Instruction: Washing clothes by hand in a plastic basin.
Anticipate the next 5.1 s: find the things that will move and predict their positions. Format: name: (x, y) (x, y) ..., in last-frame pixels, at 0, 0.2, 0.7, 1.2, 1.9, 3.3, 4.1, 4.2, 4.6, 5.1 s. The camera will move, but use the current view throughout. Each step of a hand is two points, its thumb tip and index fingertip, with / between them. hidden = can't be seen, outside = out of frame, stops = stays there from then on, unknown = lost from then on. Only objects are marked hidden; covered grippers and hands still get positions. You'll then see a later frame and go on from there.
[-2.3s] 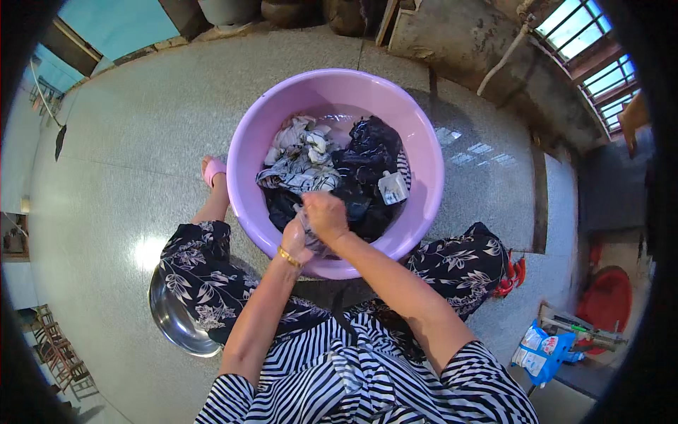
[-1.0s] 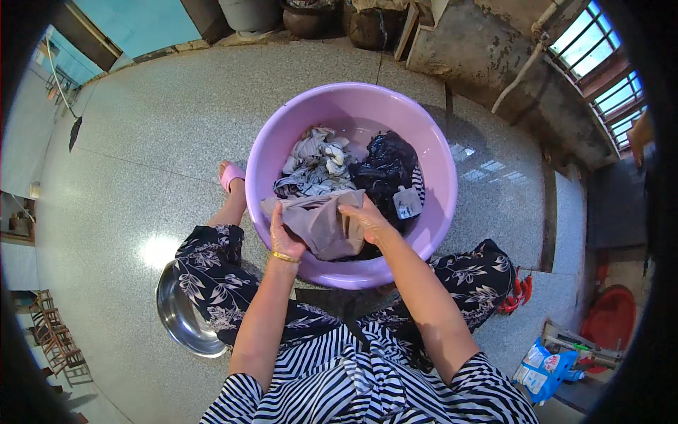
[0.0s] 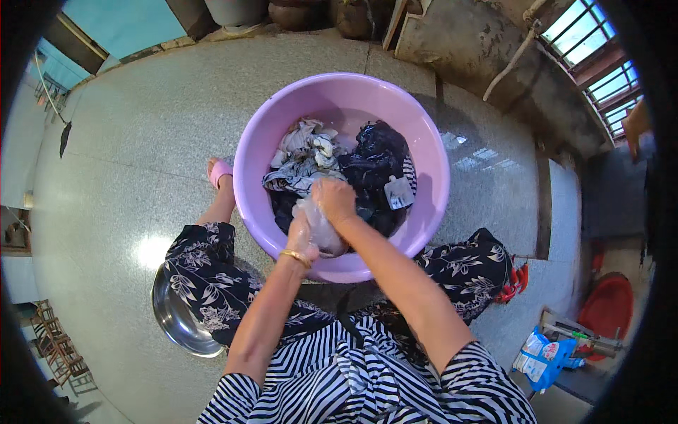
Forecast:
beige garment: (321, 226) (289, 218) (312, 218) (319, 228) (334, 223) (307, 209) (299, 214) (293, 216) (302, 226) (305, 225)
left hand: (309, 200)/(321, 196) (294, 198)/(306, 195) (291, 202)/(308, 195) (301, 205)/(316, 202) (306, 200)/(324, 200) (281, 186)/(291, 182) (248, 197)/(277, 182) (257, 191)/(281, 181) (289, 191)/(301, 194) (300, 192)/(312, 199)
right hand: (311, 191)/(318, 192) (290, 211)/(298, 208) (330, 182)/(327, 177) (309, 184)/(316, 191) (347, 178)/(320, 190) (324, 182)/(325, 177) (326, 217)/(319, 191) (316, 229)/(305, 208) (293, 225)/(293, 213) (301, 228)/(308, 217)

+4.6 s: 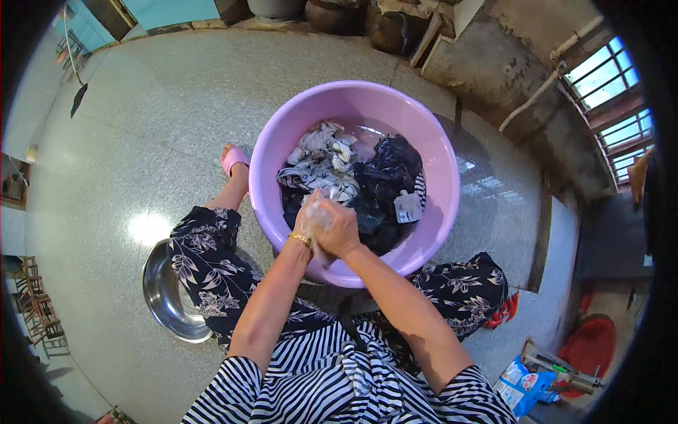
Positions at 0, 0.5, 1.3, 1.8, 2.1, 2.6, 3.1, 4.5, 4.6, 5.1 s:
beige garment: (319, 225) (320, 224) (322, 216) (332, 212) (344, 239) (333, 226) (333, 204) (338, 221) (331, 220) (341, 204)
left hand: (312, 188)/(323, 194) (320, 192)/(330, 200) (308, 185)/(321, 203) (316, 185)/(324, 195) (332, 189)/(344, 196) (296, 169)/(301, 171) (275, 185)/(316, 173) (328, 191)/(338, 194) (322, 190)/(330, 192) (304, 182)/(316, 189)
right hand: (312, 221)/(314, 210) (318, 226)/(327, 216) (306, 220)/(312, 224) (313, 202)/(316, 208) (335, 180)/(342, 176) (330, 209)/(334, 202) (364, 183)/(357, 180) (343, 192)/(346, 186) (342, 208)/(347, 197) (315, 218)/(313, 212)

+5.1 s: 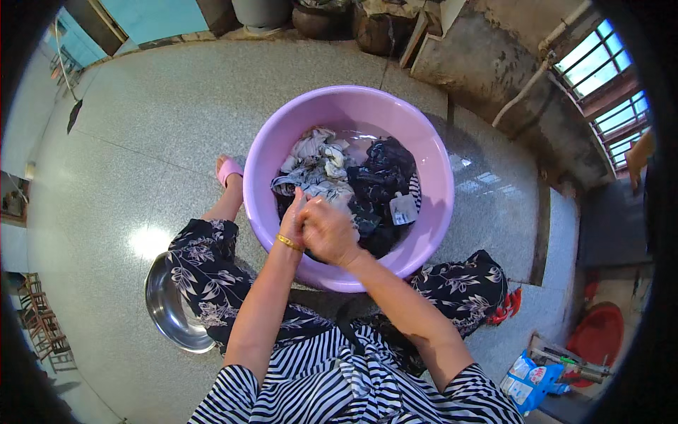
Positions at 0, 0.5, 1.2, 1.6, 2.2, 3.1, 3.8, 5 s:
beige garment: (335, 210) (337, 225) (336, 238) (317, 218) (328, 235) (325, 239) (324, 223) (328, 244)
left hand: (299, 189)/(311, 196) (304, 197)/(312, 202) (338, 226)/(332, 208) (293, 196)/(293, 191) (316, 200)/(324, 206) (326, 220)/(319, 214) (287, 196)/(301, 204) (323, 229)/(326, 218)
right hand: (310, 225)/(307, 219) (295, 217)/(300, 219) (336, 183)/(332, 188) (346, 207)/(345, 201) (321, 201)/(324, 203) (329, 203)/(320, 215) (285, 253)/(284, 245) (331, 212)/(329, 214)

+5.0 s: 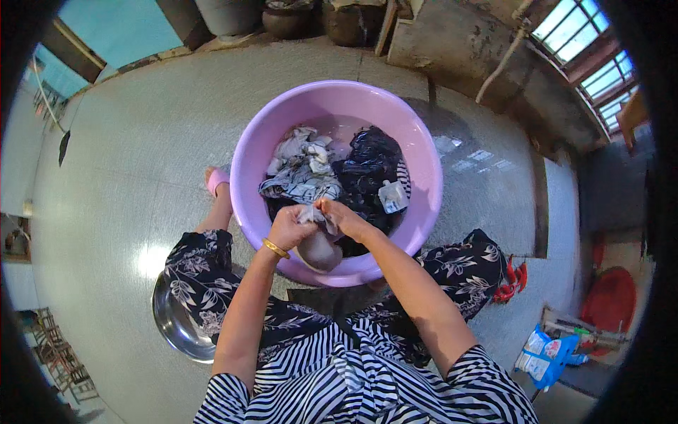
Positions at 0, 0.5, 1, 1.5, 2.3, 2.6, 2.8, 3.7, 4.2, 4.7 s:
beige garment: (319, 242) (307, 232) (319, 252) (327, 243) (315, 217) (314, 216) (339, 232) (320, 228) (328, 238) (322, 244)
left hand: (311, 228)/(314, 216) (278, 202)/(282, 205) (297, 202)/(305, 204) (312, 206)/(317, 212) (297, 201)/(295, 199) (278, 188)/(289, 201) (292, 189)/(304, 202) (297, 199)/(302, 212) (260, 204)/(241, 205) (258, 205)/(244, 203)
right hand: (317, 210)/(317, 211) (320, 215)/(314, 205) (300, 211)/(304, 209) (320, 200)/(329, 202) (330, 212)/(324, 199) (290, 233)/(290, 227) (293, 222)/(298, 217) (336, 195)/(333, 203) (353, 219)/(344, 226) (333, 241)/(336, 247)

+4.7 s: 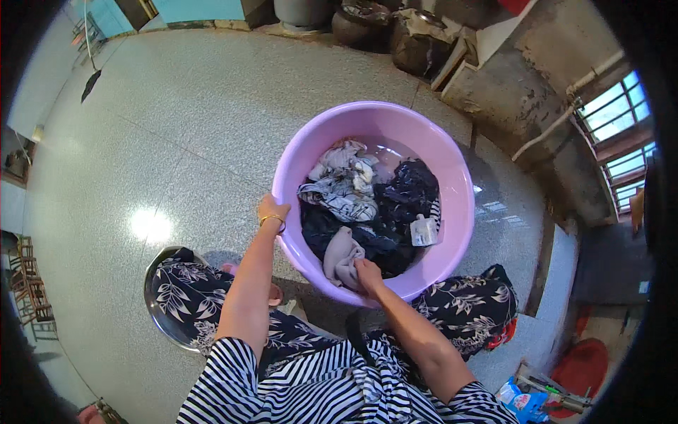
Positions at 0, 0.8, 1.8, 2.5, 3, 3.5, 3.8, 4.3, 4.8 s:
beige garment: (343, 260) (366, 259) (366, 259) (366, 259) (371, 239) (345, 174) (353, 213) (341, 166) (327, 192)
purple plastic basin of laundry: (373, 204) (379, 205) (370, 207) (370, 191) (346, 188) stops
left hand: (288, 206)/(272, 199) (297, 218)/(286, 211) (287, 228)/(275, 224) (285, 196)/(263, 181) (342, 174)/(337, 172) (347, 175)/(360, 182) (349, 194)/(353, 189) (335, 177)/(319, 176) (328, 195)/(317, 171)
right hand: (356, 260)/(355, 265) (469, 229)/(469, 235) (458, 201)/(457, 222) (430, 196)/(440, 190) (395, 220)/(396, 220) (371, 221)/(363, 210) (381, 212)/(382, 202) (383, 168)/(386, 154) (334, 202)/(341, 177)

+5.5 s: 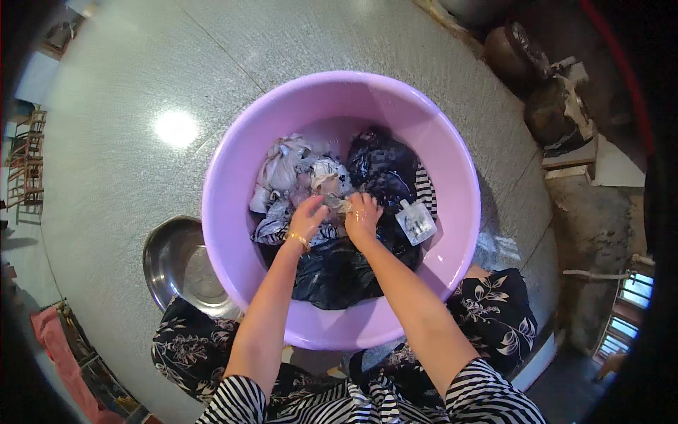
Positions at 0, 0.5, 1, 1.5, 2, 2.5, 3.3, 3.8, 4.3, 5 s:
beige garment: (333, 206) (316, 273) (358, 276) (339, 289) (350, 285) (346, 301) (346, 303) (348, 302) (336, 274) (326, 279)
left hand: (325, 214)/(317, 196) (296, 234)/(324, 227) (340, 263)/(356, 260) (309, 268)/(340, 262) (331, 256)/(346, 254) (334, 257)/(346, 267) (325, 255)/(340, 257) (331, 262)/(347, 264) (293, 258)/(322, 249) (312, 263)/(332, 257)
right hand: (350, 210)/(352, 201) (323, 313)/(326, 295) (358, 232)/(363, 236) (345, 273)/(348, 261) (340, 255)/(351, 253) (337, 266)/(345, 263) (333, 262)/(339, 263) (345, 250)/(351, 247) (338, 276)/(336, 267) (342, 254)/(345, 254)

